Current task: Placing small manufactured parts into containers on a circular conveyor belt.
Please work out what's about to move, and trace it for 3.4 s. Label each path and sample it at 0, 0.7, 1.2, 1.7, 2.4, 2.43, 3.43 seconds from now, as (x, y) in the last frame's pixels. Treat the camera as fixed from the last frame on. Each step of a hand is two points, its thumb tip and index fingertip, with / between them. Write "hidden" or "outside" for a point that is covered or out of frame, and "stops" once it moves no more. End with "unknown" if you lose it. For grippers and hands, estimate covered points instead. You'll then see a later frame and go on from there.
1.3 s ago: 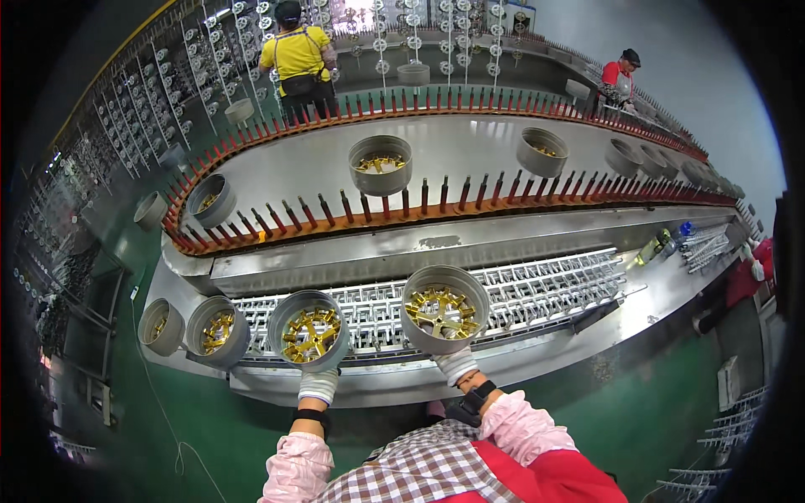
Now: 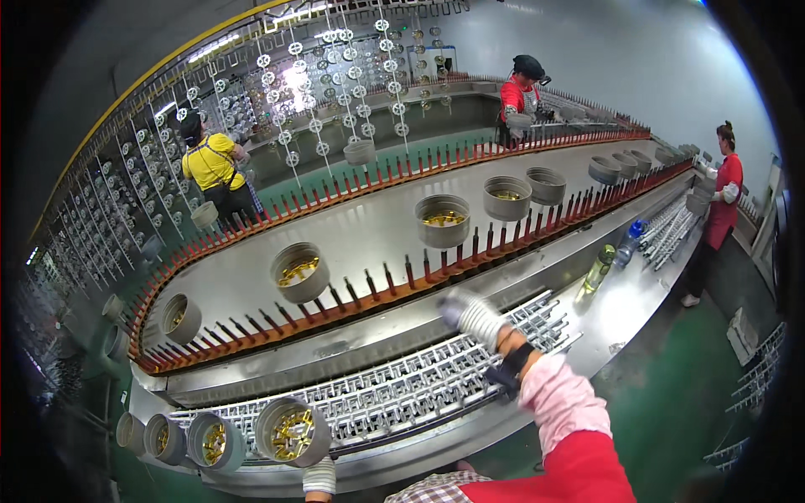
bunch of three grey round containers with gold parts: (166, 438) (193, 431) (192, 428) (190, 431) (188, 433) (188, 433) (214, 429)
grey round container with gold parts: (292, 431) (315, 437) (326, 420) (333, 412) (330, 413) (331, 413) (326, 430)
grey round container with gold parts: (507, 197) (503, 202) (486, 299) (456, 374) (447, 384) (449, 384) (434, 404)
left hand: (328, 449)/(319, 438) (349, 454)/(349, 451) (356, 444)/(353, 436) (361, 431)/(353, 422) (357, 435)/(352, 425) (358, 434)/(352, 423) (369, 446)/(361, 439)
right hand: (448, 315)/(444, 307) (490, 237)/(493, 237) (480, 339)/(471, 335) (453, 404)/(446, 397) (448, 410)/(439, 402) (448, 411)/(440, 403) (550, 237)/(554, 230)

